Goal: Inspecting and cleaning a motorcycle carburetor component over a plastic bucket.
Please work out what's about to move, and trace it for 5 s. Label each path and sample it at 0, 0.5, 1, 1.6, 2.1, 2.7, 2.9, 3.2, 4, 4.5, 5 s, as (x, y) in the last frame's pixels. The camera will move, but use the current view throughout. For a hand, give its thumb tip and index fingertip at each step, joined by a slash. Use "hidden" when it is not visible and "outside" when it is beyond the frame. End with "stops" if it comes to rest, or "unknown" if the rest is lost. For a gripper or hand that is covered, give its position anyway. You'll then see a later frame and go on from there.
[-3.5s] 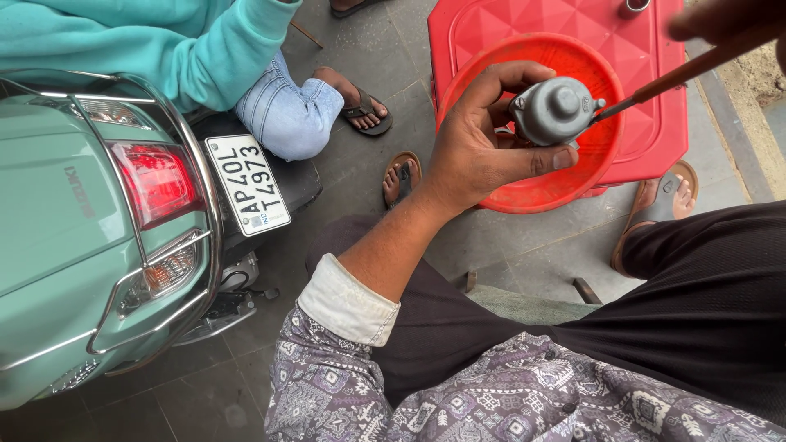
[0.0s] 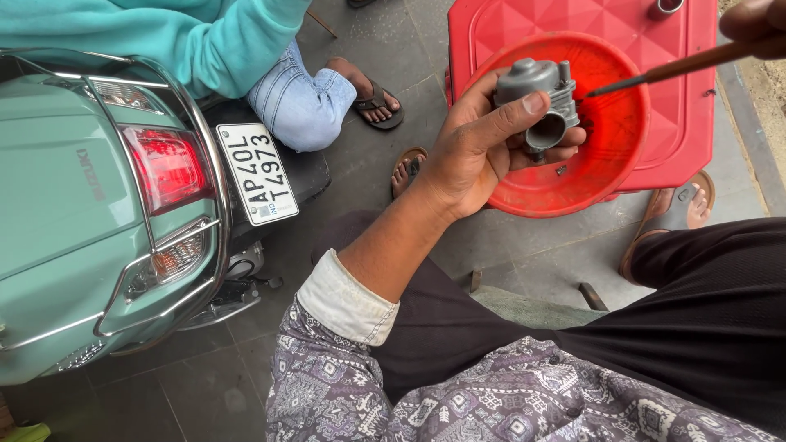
gray metal carburetor: (538, 103) (520, 93) (527, 84) (538, 99) (535, 97) (539, 101) (539, 102) (541, 102) (546, 104) stops
thin wooden-handled brush: hidden (677, 113) (640, 171) (675, 192) (667, 198) (673, 176) (671, 173) (667, 179) (668, 184) (672, 180) (677, 179)
left hand: (531, 96)/(548, 84) (515, 90)/(524, 66) (520, 91)/(517, 77) (532, 97)/(538, 88) (526, 94)/(540, 85) (528, 97)/(546, 94) (527, 98)/(543, 97) (529, 99)/(549, 95) (538, 105)/(546, 96) (540, 98)/(553, 98) (541, 103)/(559, 96)

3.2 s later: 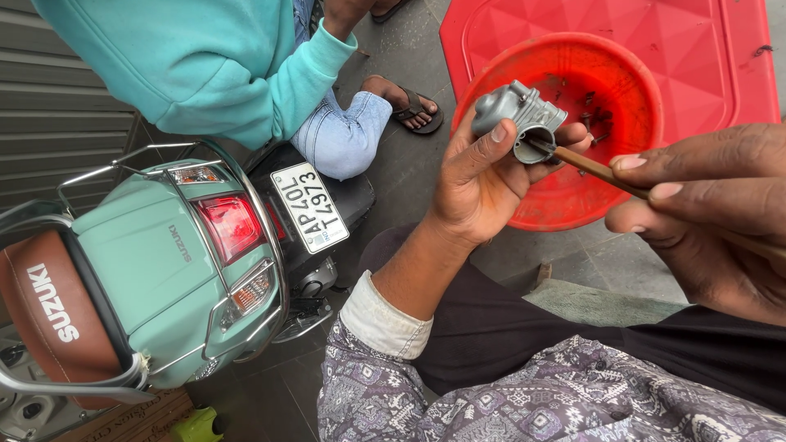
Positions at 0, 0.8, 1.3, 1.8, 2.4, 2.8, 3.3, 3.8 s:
thin wooden-handled brush: (653, 199) (654, 205) (667, 196) (664, 199) (649, 234) (660, 191) (669, 160) (641, 226)
left hand: (499, 123)/(530, 109) (512, 126)/(528, 109) (516, 116)/(538, 108) (517, 123)/(542, 107) (518, 117)/(537, 104) (509, 122)/(530, 101) (520, 139)/(529, 104) (519, 122)/(522, 95)
right hand: (626, 212)/(666, 178) (620, 203)/(646, 191) (638, 212)/(679, 224) (623, 205)/(669, 212) (602, 224)/(635, 232) (636, 209)/(682, 218) (629, 190)/(651, 198) (594, 205)/(637, 228)

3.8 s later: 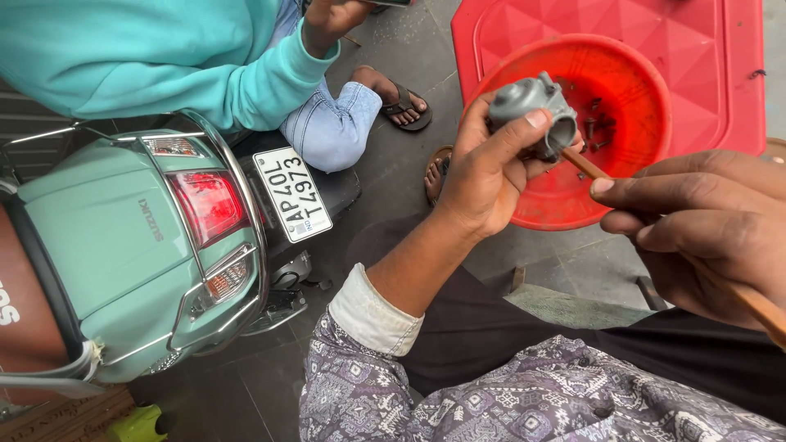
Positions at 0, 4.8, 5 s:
gray metal carburetor: (534, 113) (564, 138) (562, 138)
thin wooden-handled brush: (657, 226) (687, 118) (660, 133)
left hand: (533, 118)/(532, 93) (582, 169)/(578, 100) (579, 167)/(576, 97)
right hand: (610, 204)/(654, 227) (729, 132)/(723, 103) (708, 138)/(691, 152)

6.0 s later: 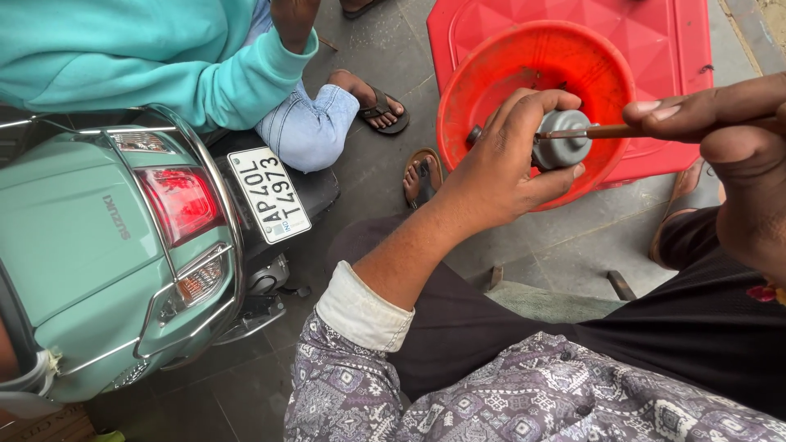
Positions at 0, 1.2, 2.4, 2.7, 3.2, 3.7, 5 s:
gray metal carburetor: (561, 139) (565, 134) (528, 125) (517, 126) (519, 132) (529, 134) (526, 135)
thin wooden-handled brush: (669, 130) (693, 119) (623, 116) (689, 93) (692, 77) (705, 61) (688, 95)
left hand: (581, 172)/(572, 103) (587, 161)/(575, 93) (555, 151)/(532, 88) (550, 145)/(523, 96) (551, 150)/(537, 100) (559, 153)/(550, 102) (559, 155)/(549, 105)
right hand: (739, 147)/(686, 122) (703, 107)/(676, 103) (607, 112)/(608, 96) (714, 70)/(688, 82) (661, 73)/(711, 49) (674, 68)/(728, 30) (670, 89)/(686, 54)

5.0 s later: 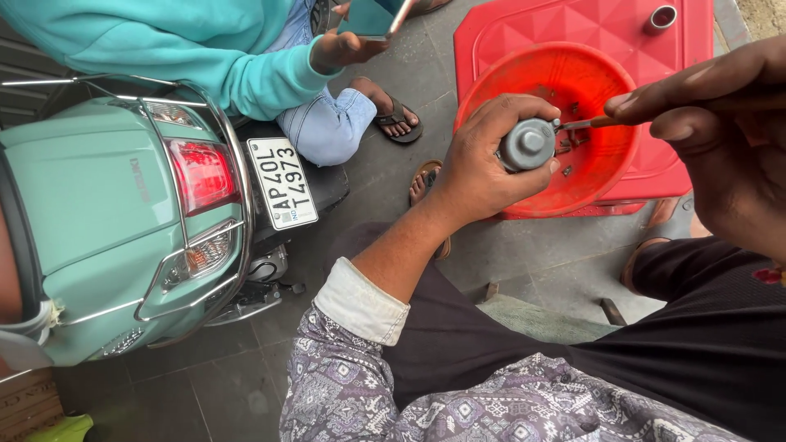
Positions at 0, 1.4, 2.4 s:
thin wooden-handled brush: (682, 112) (697, 117) (729, 122)
right hand: (666, 106)/(683, 74) (655, 117)/(686, 85) (651, 140)/(659, 123)

